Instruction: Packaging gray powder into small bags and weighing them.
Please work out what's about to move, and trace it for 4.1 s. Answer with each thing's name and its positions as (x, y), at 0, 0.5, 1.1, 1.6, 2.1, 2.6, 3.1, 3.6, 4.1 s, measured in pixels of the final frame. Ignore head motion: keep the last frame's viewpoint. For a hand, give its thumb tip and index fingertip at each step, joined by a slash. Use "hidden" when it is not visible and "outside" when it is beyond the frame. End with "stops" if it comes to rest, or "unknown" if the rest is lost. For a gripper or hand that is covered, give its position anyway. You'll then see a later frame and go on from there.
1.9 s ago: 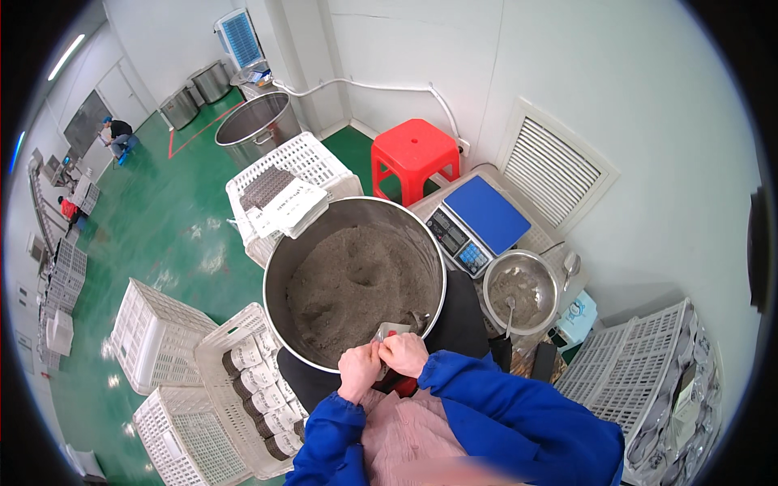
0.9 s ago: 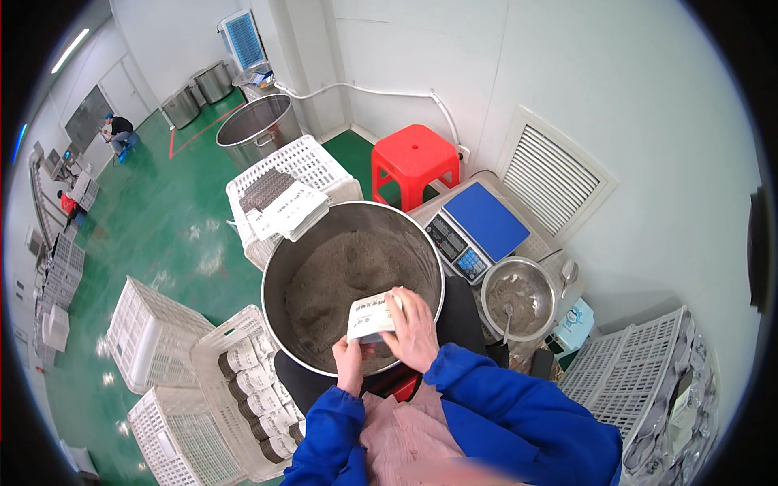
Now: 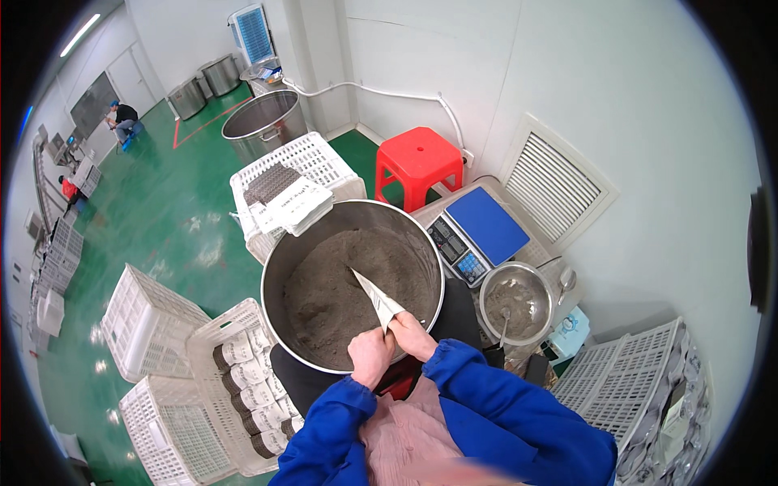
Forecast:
white and brown pouch: (378, 299) (422, 330) (421, 340) (377, 319) (373, 340) (341, 322) (309, 286) (314, 279) (335, 294)
metal scoop: (412, 327) (412, 327) (412, 327) (412, 327) (412, 327) (412, 327) (412, 316) (362, 348) (371, 288)
left hand: (389, 333)/(381, 341) (441, 376)/(432, 378) (369, 321)/(372, 321) (333, 324)/(327, 318) (367, 361)/(361, 357) (345, 335)/(344, 333) (317, 307)/(313, 304) (322, 300)/(321, 296) (339, 313)/(340, 310)
right hand: (387, 319)/(377, 312) (376, 288)/(367, 281) (438, 340)/(422, 332) (411, 324)/(405, 317) (383, 345)/(378, 342) (387, 291)/(385, 288) (429, 305)/(430, 303) (373, 343)/(373, 340) (403, 272)/(408, 268)

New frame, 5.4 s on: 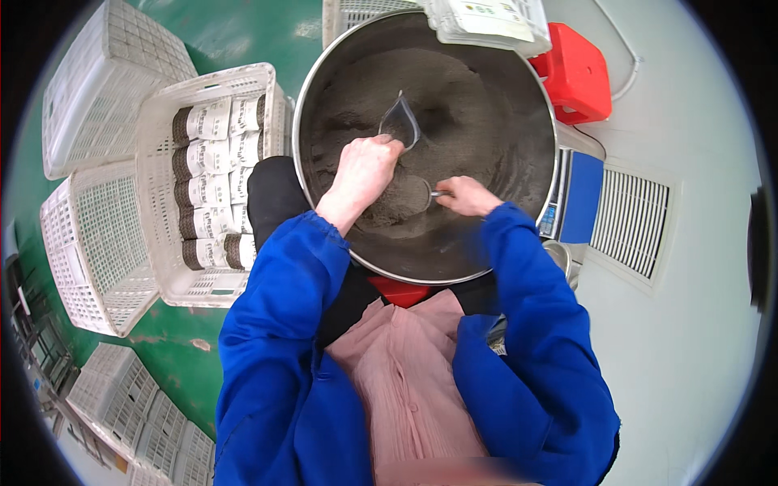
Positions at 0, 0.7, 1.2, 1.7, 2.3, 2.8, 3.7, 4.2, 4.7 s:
white and brown pouch: (400, 124) (424, 156) (414, 160) (418, 176) (558, 221) (609, 222) (611, 222) (611, 222) (606, 245)
metal scoop: (407, 194) (487, 174) (443, 210) stops
left hand: (391, 153)/(396, 151) (398, 178)/(398, 178) (395, 187)/(393, 188) (397, 203)/(398, 203) (412, 229)/(416, 191) (402, 217)/(403, 201) (397, 214)/(406, 198) (387, 211)/(400, 195) (422, 225)/(430, 207)
right hand: (441, 200)/(439, 192) (522, 189)/(525, 190) (456, 188)/(455, 179) (470, 171)/(462, 155) (590, 233)/(591, 226) (618, 231)/(619, 227) (490, 295)/(512, 285) (574, 255)/(583, 254) (617, 257)/(614, 259)

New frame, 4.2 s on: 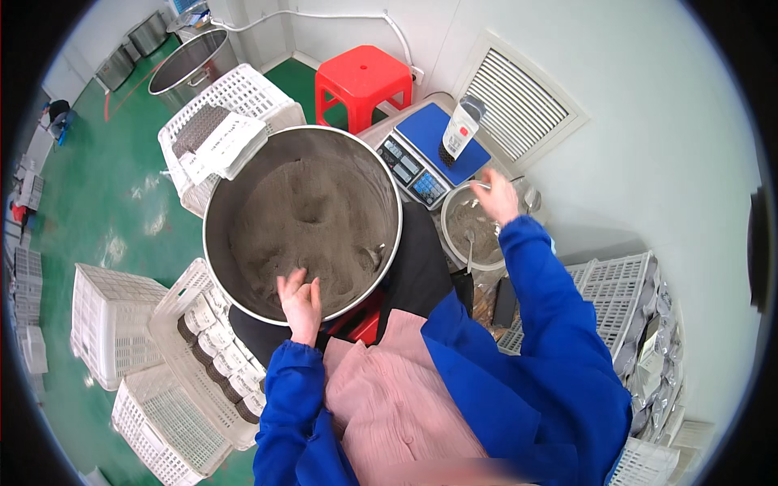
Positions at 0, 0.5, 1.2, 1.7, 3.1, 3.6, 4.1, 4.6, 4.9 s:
white and brown pouch: (461, 129) (464, 150) (458, 258) (454, 269) (314, 304) (202, 355) (284, 388) (305, 370) (305, 370)
left hand: (307, 287)/(302, 272) (328, 277)/(322, 262) (440, 269)/(444, 241) (428, 270)/(438, 263) (280, 325)/(276, 326) (211, 369)/(211, 374) (277, 369)/(267, 372) (273, 357)/(259, 357) (273, 357)/(258, 359)
right hand: (473, 184)/(485, 174) (482, 144)/(487, 148) (478, 268)/(476, 254) (480, 261)/(470, 245) (347, 281)/(335, 276) (299, 292)/(280, 290) (347, 285)/(345, 284) (351, 274)/(353, 278) (349, 276)/(352, 279)

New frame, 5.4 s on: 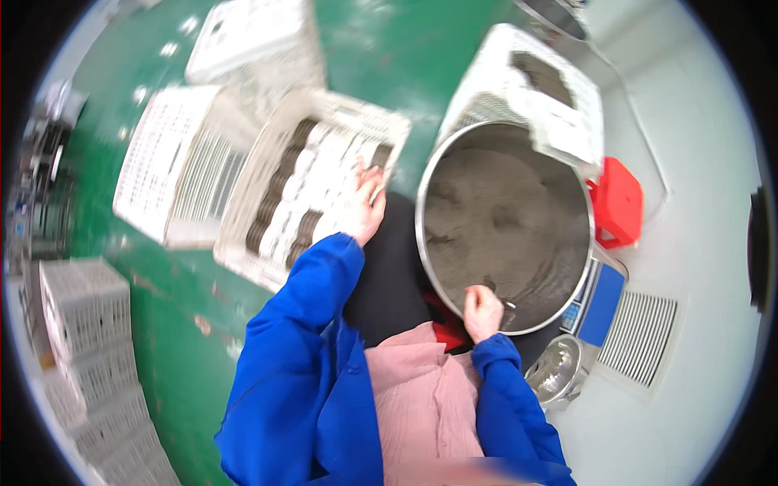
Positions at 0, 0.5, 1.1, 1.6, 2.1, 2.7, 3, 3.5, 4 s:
white and brown pouch: (557, 107) (557, 107) (559, 111) (554, 241) (509, 295) (512, 303) (505, 298) stops
left hand: (388, 193)/(385, 177) (559, 155)/(559, 127) (559, 149)/(555, 132) (514, 262)/(530, 263) (475, 301)/(489, 296) (472, 303)/(487, 292) (477, 291)/(475, 299) (483, 293)/(462, 293) (476, 295)/(482, 289)
right hand: (474, 291)/(471, 291) (465, 287)/(466, 293) (464, 284)/(464, 290) (499, 278)/(485, 271) (494, 292)/(483, 288) (490, 302)/(480, 307) (487, 303)/(477, 303) (481, 301)/(475, 306) (495, 298)/(514, 288)

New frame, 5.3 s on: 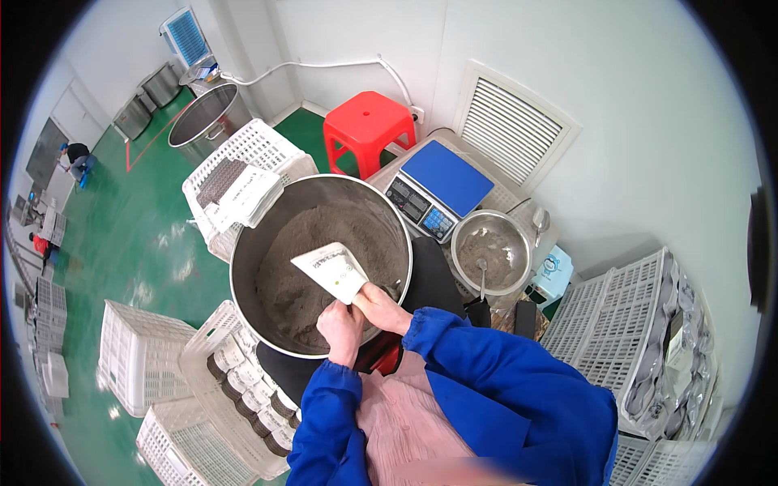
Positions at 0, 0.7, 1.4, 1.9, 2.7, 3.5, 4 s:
white and brown pouch: (332, 271) (391, 293) (369, 302) (339, 293) (290, 279) (289, 267) (303, 276)
metal scoop: (390, 289) hidden hidden hidden (393, 293) (369, 325) (344, 283)
left hand: (353, 302)/(348, 306) (430, 346)/(421, 348) (311, 307)/(317, 307) (351, 325)/(344, 309) (298, 297)/(295, 286) (300, 284)/(300, 279) (310, 293)/(312, 291)
right hand: (352, 293)/(345, 286) (401, 287)/(381, 281) (401, 312)/(381, 297) (358, 308)/(353, 303) (398, 293)/(403, 283) (379, 323)/(380, 320) (369, 262)/(375, 259)

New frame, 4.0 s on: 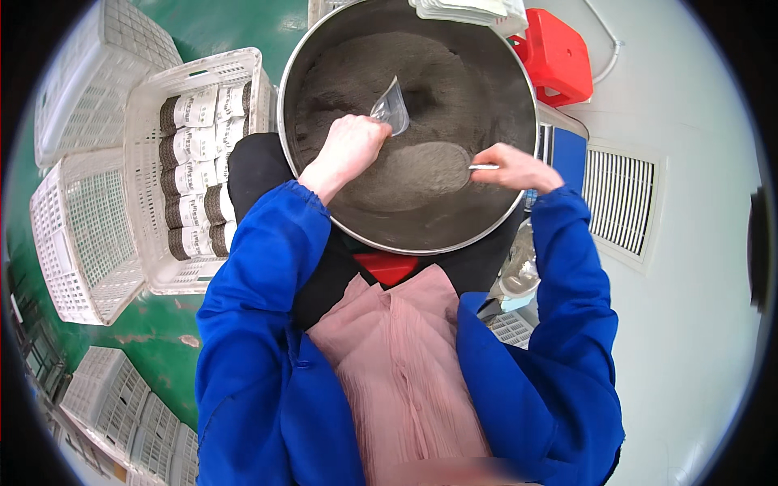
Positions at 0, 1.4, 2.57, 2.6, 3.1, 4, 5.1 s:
white and brown pouch: (390, 109) (392, 116) (407, 128) (409, 126) (399, 145) (560, 167) (584, 180)
metal scoop: (432, 168) (399, 184) (437, 184) stops
left hand: (379, 135)/(383, 133) (382, 140)/(383, 141) (395, 156)/(393, 157) (397, 154)/(395, 154) (388, 174)/(385, 174) (382, 210)/(383, 170) (383, 196)/(384, 176)
right hand: (477, 179)/(474, 175) (436, 182)/(432, 175) (452, 157)/(456, 146) (456, 141)/(460, 127) (451, 153)/(442, 139) (602, 209)/(601, 203) (482, 271)/(496, 260)

